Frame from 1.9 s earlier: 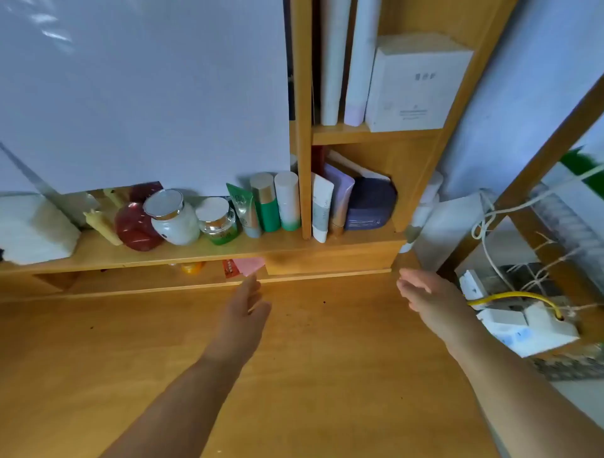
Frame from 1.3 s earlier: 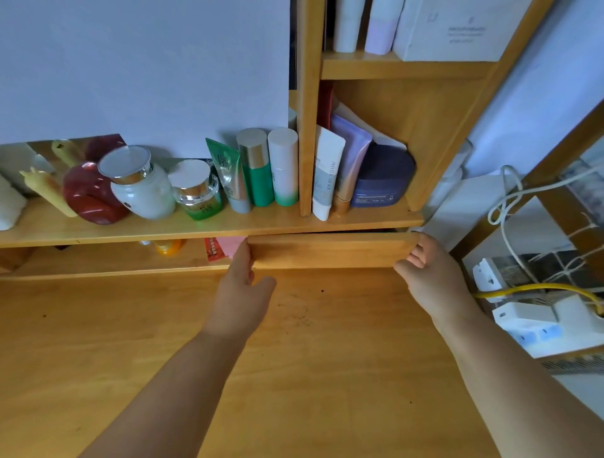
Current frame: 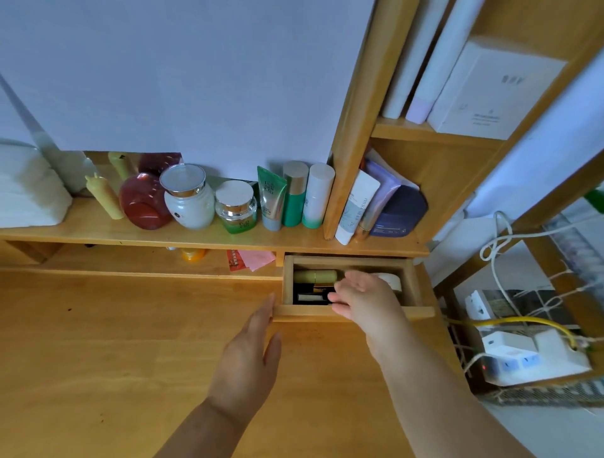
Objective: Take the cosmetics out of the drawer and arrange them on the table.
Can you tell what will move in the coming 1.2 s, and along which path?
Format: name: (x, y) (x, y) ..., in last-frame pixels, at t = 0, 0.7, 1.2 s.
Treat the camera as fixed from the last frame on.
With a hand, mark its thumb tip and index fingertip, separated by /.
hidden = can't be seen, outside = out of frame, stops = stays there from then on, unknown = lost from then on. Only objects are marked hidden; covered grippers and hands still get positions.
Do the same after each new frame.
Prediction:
green lip balm tube: (315, 277) (317, 277) (245, 369)
left hand: (279, 336)/(274, 294) (278, 342)/(269, 292) (251, 385)/(241, 355)
right hand: (336, 284)/(342, 267) (328, 274)/(325, 264) (256, 390)/(256, 368)

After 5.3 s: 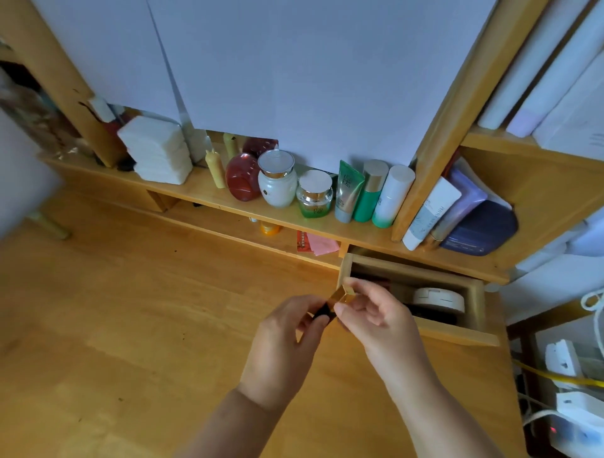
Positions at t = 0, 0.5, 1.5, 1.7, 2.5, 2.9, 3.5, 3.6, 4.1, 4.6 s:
small wooden drawer: (417, 302) (417, 302) hidden hidden (405, 297) (398, 310) (410, 312) (410, 308) (408, 294) (410, 294)
gold and black lipstick with round emblem: (333, 303) (193, 293) (76, 234) stops
red lipstick tube: (376, 282) (376, 282) (376, 282) (376, 282) (376, 282) (376, 282) (373, 287) (371, 287) (373, 284) (363, 310)
left hand: (324, 317)/(332, 304) (90, 342)/(91, 327) (55, 343)/(68, 325) (46, 346)/(63, 330) (333, 311)/(334, 285) (330, 328)/(333, 315) (331, 325)/(331, 313) (332, 323)/(331, 314) (335, 307)/(335, 297) (367, 321)/(372, 298)
right hand: (335, 308)/(336, 288) (188, 306)/(183, 300) (72, 246)/(73, 230) (79, 271)/(92, 236) (406, 332)/(408, 307) (406, 347)/(407, 331) (377, 295)/(390, 281) (377, 290)/(384, 283) (382, 288)/(394, 268) (368, 310)/(380, 277)

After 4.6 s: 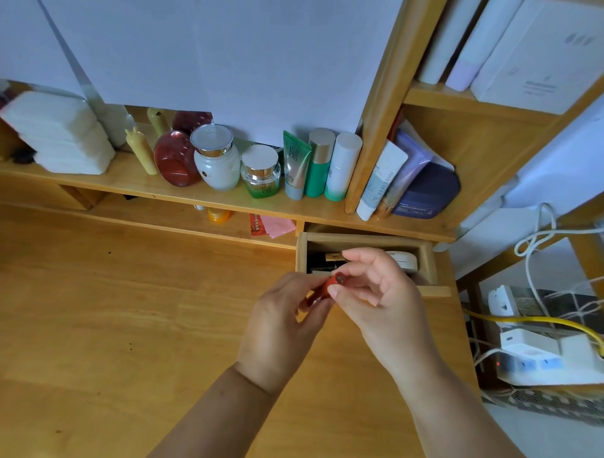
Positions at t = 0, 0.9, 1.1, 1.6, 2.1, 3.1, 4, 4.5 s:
small wooden drawer: (370, 264) (370, 264) (370, 264) hidden hidden (364, 275) (371, 274) (371, 271)
red lipstick tube: (325, 288) (144, 316) (51, 304) outside outside stops
black bullet-shaped lipstick: (330, 269) (330, 269) (330, 269) (330, 269) (330, 269) (330, 269) (331, 269) (347, 270)
left hand: (330, 299)/(333, 275) (119, 320)/(123, 310) outside outside outside (295, 305)/(296, 293) stops
right hand: (330, 288)/(339, 252) (138, 339)/(131, 325) (42, 324)/(41, 315) outside/(7, 250) (18, 285)/(37, 248) (370, 311)/(365, 296) (338, 265)/(340, 263) (335, 268)/(339, 260)

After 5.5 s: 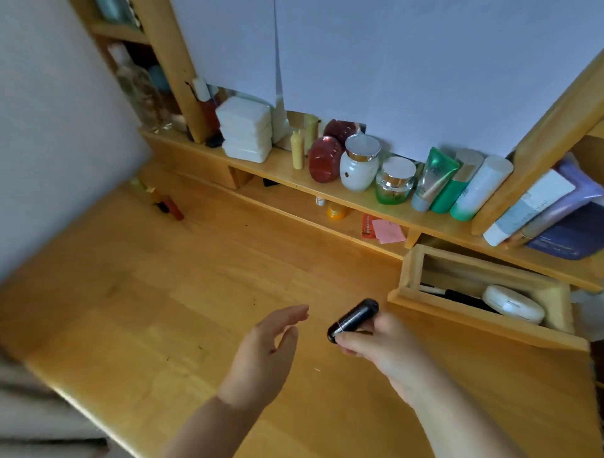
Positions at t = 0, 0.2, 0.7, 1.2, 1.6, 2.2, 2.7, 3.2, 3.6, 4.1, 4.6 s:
small wooden drawer: (486, 297) (486, 297) (486, 297) (486, 297) (486, 297) (486, 297) (486, 297) (458, 307) (467, 310) (468, 303) (465, 293)
black bullet-shaped lipstick: (353, 320) (296, 312) (163, 246) (131, 212) stops
left hand: (294, 326)/(312, 308) (194, 348)/(206, 324) (113, 301)/(126, 291) (113, 303)/(128, 291) (110, 304)/(126, 292) (128, 296)/(136, 278) (382, 326)/(386, 293) (397, 317)/(402, 314) (397, 318)/(397, 303) (401, 309)/(399, 306) (405, 304)/(403, 302)
right hand: (333, 340)/(338, 324) (282, 332)/(287, 316) (156, 257)/(157, 251) (126, 220)/(136, 212) (131, 228)/(143, 209) (266, 302)/(264, 292) (505, 333)/(511, 303) (503, 357)/(500, 346) (432, 301)/(432, 284) (419, 294)/(419, 287) (431, 304)/(414, 290)

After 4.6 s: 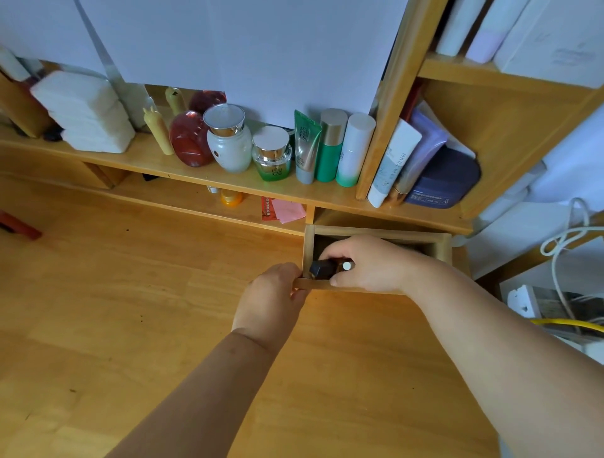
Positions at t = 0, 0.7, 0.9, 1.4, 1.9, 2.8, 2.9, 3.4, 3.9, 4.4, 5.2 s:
square gold and black lipstick: (324, 269) (346, 246) (310, 282) (152, 312) outside (10, 250) (6, 250) outside stops
round black lipstick with gold end: hidden (328, 261) (282, 299) (106, 317) outside outside outside outside (14, 249) stops
left hand: (305, 285)/(303, 282) (319, 260)/(336, 262) (293, 284)/(304, 289) (88, 323)/(116, 301) outside outside outside outside outside outside (207, 309)/(217, 285)
right hand: (327, 279)/(310, 267) (325, 265)/(313, 248) (289, 301)/(282, 277) (163, 318)/(129, 307) outside (13, 263)/(11, 255) (11, 262)/(9, 254) outside (5, 257)/(3, 244) (29, 266)/(36, 246) (330, 289)/(330, 266)

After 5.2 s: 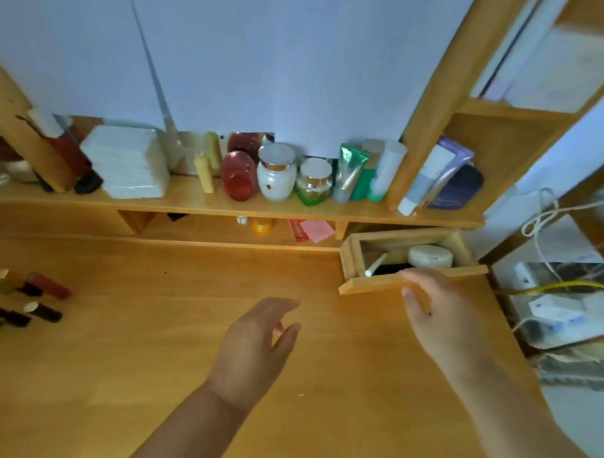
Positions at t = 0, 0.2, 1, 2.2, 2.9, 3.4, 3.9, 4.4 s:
small wooden drawer: (412, 261) (412, 261) (398, 278) (395, 262) (410, 259) (410, 259) hidden hidden
long slim gold and black lipstick: hidden hidden (404, 276) (411, 258) (346, 304) (158, 358) (65, 300) (74, 298)
left hand: (299, 329)/(303, 305) (361, 293)/(355, 265) (367, 311)/(364, 304) (370, 285)/(369, 285) (312, 317)/(313, 301) (82, 429)/(85, 398) outside/(35, 440) outside/(31, 442)
right hand: (404, 289)/(397, 271) (423, 299)/(416, 272) (402, 303)/(389, 298) (405, 257)/(390, 239) (352, 308)/(349, 297) (155, 376)/(148, 376) (68, 314)/(69, 312) (77, 322)/(75, 316)

